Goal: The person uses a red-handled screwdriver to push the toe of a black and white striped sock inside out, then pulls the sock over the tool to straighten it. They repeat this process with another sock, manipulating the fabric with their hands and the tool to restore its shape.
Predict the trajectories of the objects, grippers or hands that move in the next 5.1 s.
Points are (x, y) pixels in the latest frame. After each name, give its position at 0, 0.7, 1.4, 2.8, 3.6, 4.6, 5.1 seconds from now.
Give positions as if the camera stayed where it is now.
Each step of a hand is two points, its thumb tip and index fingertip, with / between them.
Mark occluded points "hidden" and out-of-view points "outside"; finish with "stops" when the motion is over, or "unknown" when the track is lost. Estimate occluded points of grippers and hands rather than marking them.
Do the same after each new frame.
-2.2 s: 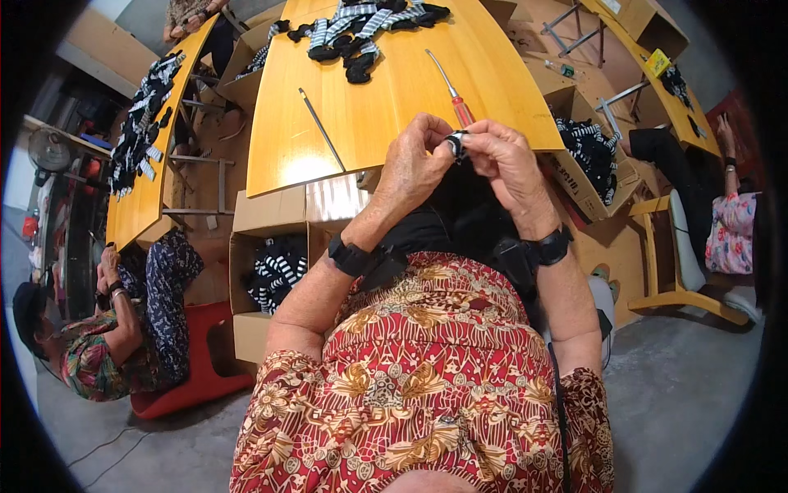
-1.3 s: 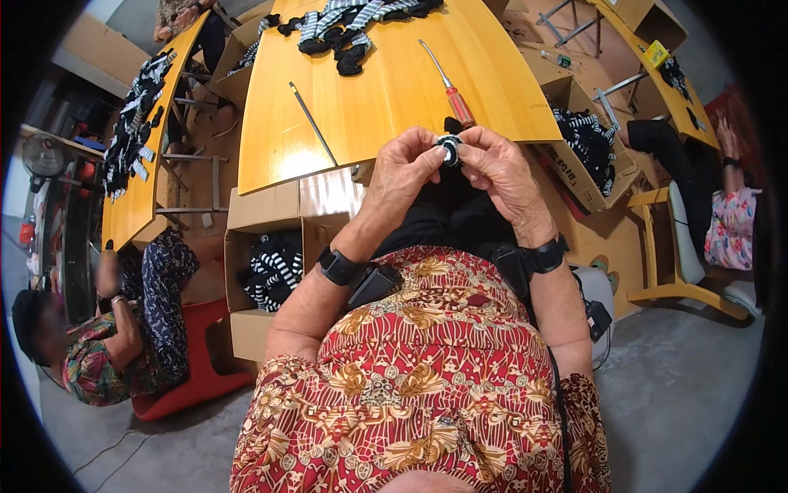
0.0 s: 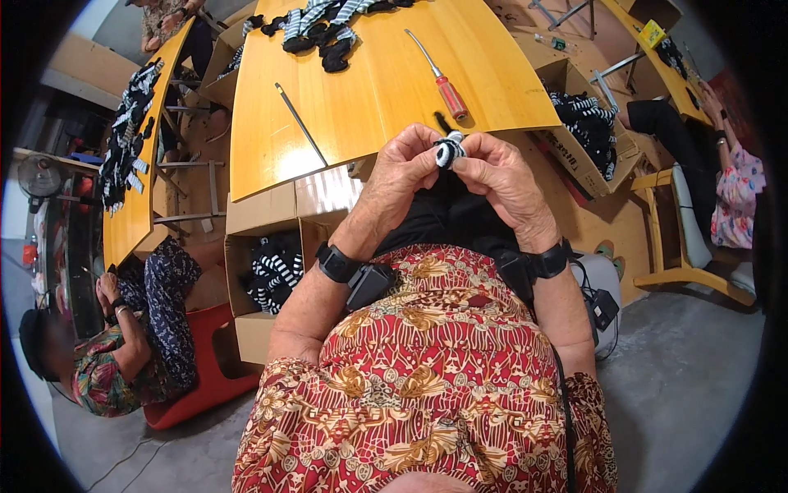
black and white striped sock: (448, 148) (451, 136) (464, 144) (452, 142) (466, 144) (438, 135) (451, 149)
left hand: (443, 146)/(442, 143) (444, 134)/(438, 134) (456, 145)/(454, 144) (450, 139)/(445, 139) (452, 142)/(448, 144) (432, 134)/(429, 120) (437, 144)/(435, 136)
right hand: (459, 160)/(459, 160) (469, 138)/(473, 145) (481, 135)/(481, 137) (471, 139)/(473, 141) (469, 131)/(471, 130) (456, 139)/(459, 137) (459, 125)/(460, 127)

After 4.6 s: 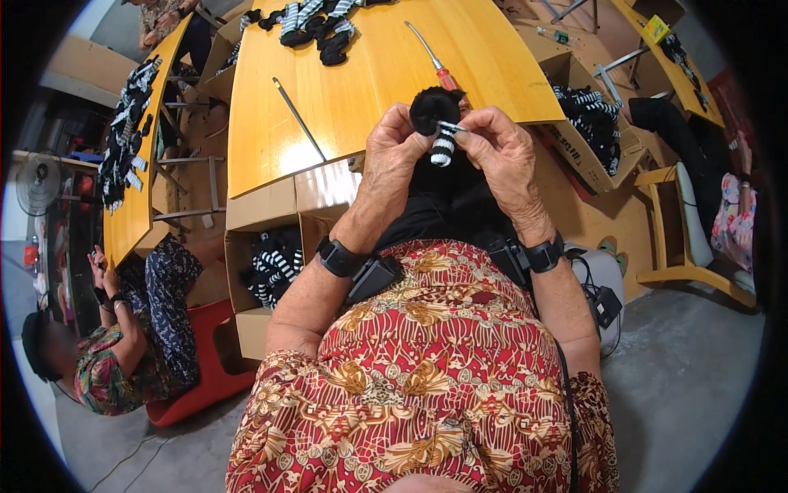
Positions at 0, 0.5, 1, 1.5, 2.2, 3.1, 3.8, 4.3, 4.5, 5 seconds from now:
black and white striped sock: (441, 129) (454, 144) (442, 134) (442, 137) (459, 143) (440, 146) (441, 147) (443, 153) (445, 155) (471, 148)
left hand: (435, 129)/(431, 114) (440, 139)/(438, 131) (433, 124)/(427, 118) (434, 129)/(429, 128) (442, 135)/(443, 132) (431, 129)/(429, 128) (431, 129)/(430, 126) (439, 135)/(435, 134) (443, 134)/(439, 136) (447, 138)/(447, 138)
right hand: (460, 134)/(462, 132) (463, 120)/(463, 122) (457, 118)/(456, 124) (459, 122)/(458, 128) (460, 113)/(460, 119) (458, 134)/(452, 136) (456, 129)/(457, 131) (456, 139)/(453, 139) (462, 143)/(460, 144) (466, 116)/(468, 111)

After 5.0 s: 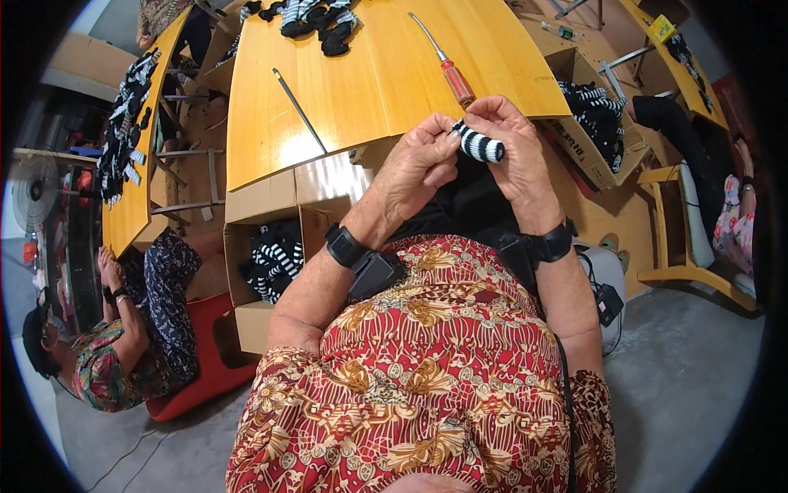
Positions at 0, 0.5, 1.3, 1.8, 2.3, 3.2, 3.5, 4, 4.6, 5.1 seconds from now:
black and white striped sock: (478, 143) (441, 144) (452, 124) (490, 144) (460, 108) (420, 114) (394, 113) (354, 93) (359, 92) (352, 72)
red-handled screwdriver: (445, 59) (445, 59) (445, 59) (445, 59) (445, 59) (445, 59) (443, 56) (458, 119) (445, 152) (435, 136)
left hand: (454, 132)/(453, 132) (441, 121)/(438, 117) (444, 115)/(440, 107) (467, 120)/(469, 103) (434, 106)/(447, 93) (437, 112)/(439, 91) (374, 81)/(385, 80) (322, 77)/(341, 78) (324, 74)/(345, 72) (342, 52)/(350, 42)
right hand: (473, 110)/(474, 105) (460, 151)/(453, 142) (476, 113)/(474, 122) (477, 109)/(468, 112) (480, 120)/(475, 76) (425, 141)/(427, 143) (447, 82)/(453, 61) (499, 165)/(488, 124) (483, 197)/(471, 157) (479, 186)/(465, 147)

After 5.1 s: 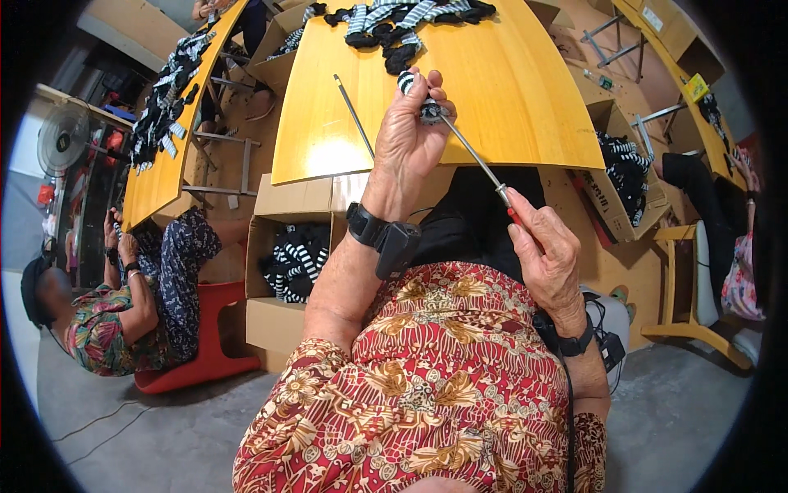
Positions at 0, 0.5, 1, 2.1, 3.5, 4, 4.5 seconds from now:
black and white striped sock: (420, 99) (444, 88) (475, 95) (435, 103) (430, 101) (458, 101) (432, 79)
red-handled screwdriver: (491, 176) (507, 177) (513, 176) (502, 187) (480, 173) (491, 175) (478, 157)
left hand: (415, 78)/(421, 70) (457, 78)/(482, 78) (500, 97)/(527, 115) (413, 65)/(440, 55) (384, 64)/(426, 52) (433, 73)/(470, 66) (412, 58)/(432, 51)
right hand: (520, 227)/(515, 190) (532, 233)/(531, 194) (535, 232)/(537, 193) (535, 243)/(531, 207) (516, 232)/(509, 186) (507, 211)/(500, 172) (512, 221)/(507, 177)

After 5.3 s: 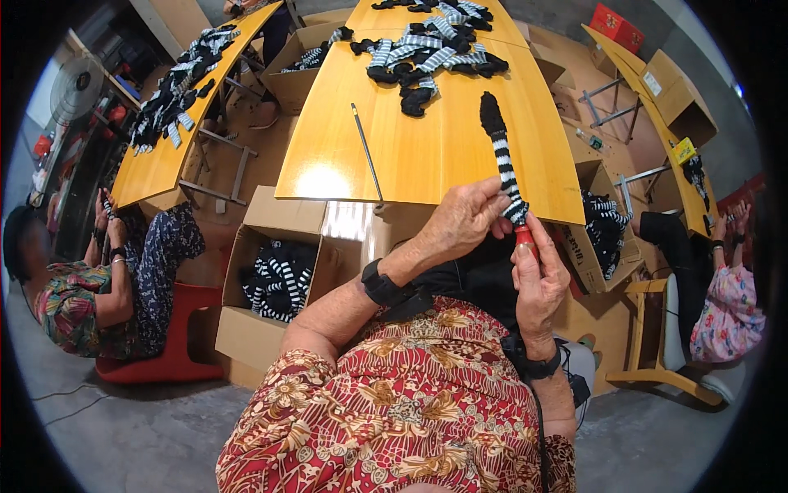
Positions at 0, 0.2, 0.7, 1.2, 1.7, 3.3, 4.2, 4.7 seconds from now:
black and white striped sock: (502, 155) (496, 154) (452, 164) (467, 160) (474, 156) (474, 179) (479, 167) (456, 172)
red-handled screwdriver: (517, 214) (515, 215) (487, 220) (499, 218) (504, 219) (506, 243) (502, 236) (491, 234)
left hand: (508, 199)/(513, 201) (504, 203)/(510, 202) (416, 127)/(427, 119) (434, 125)/(443, 117) (435, 120)/(455, 109) (437, 140)/(446, 132) (441, 130)/(436, 121) (431, 130)/(431, 122)
right hand: (523, 249)/(528, 219) (519, 249)/(529, 215) (502, 266)/(503, 233) (515, 265)/(513, 233) (514, 258)/(523, 226) (530, 267)/(517, 246) (507, 272)/(505, 242) (502, 268)/(503, 241)

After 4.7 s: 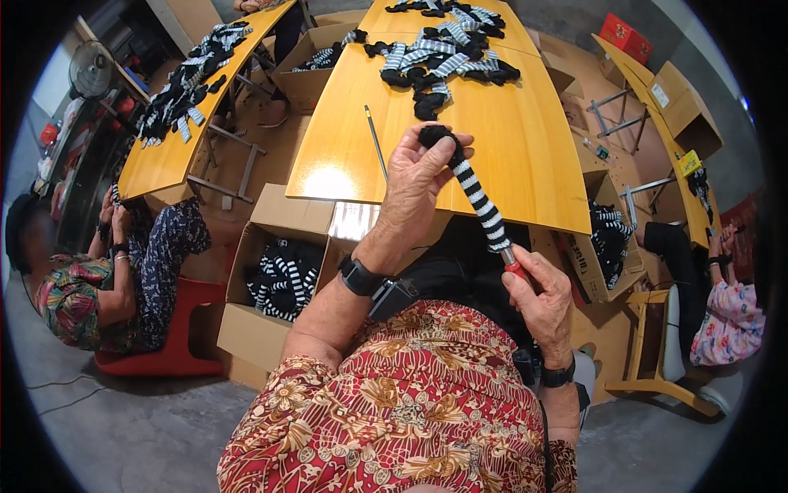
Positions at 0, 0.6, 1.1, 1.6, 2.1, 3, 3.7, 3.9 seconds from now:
black and white striped sock: (469, 181) (484, 191) (486, 195) (482, 209) (483, 221) (473, 216) (472, 215) (481, 209)
red-handled screwdriver: (500, 244) (515, 250) (513, 254) (513, 268) (511, 278) (502, 276) (506, 275) (512, 274)
left hand: (447, 139)/(447, 131) (461, 142)/(476, 138) (472, 142)/(481, 137) (462, 157)/(460, 138) (457, 168)/(459, 150) (439, 167)/(440, 150) (451, 172)/(464, 160) (437, 170)/(444, 157)
right hand: (510, 277)/(512, 250) (523, 276)/(522, 252) (520, 284)/(522, 252) (521, 294)/(522, 252) (513, 305)/(518, 261) (510, 308)/(510, 267) (514, 293)/(518, 261) (520, 292)/(524, 261)

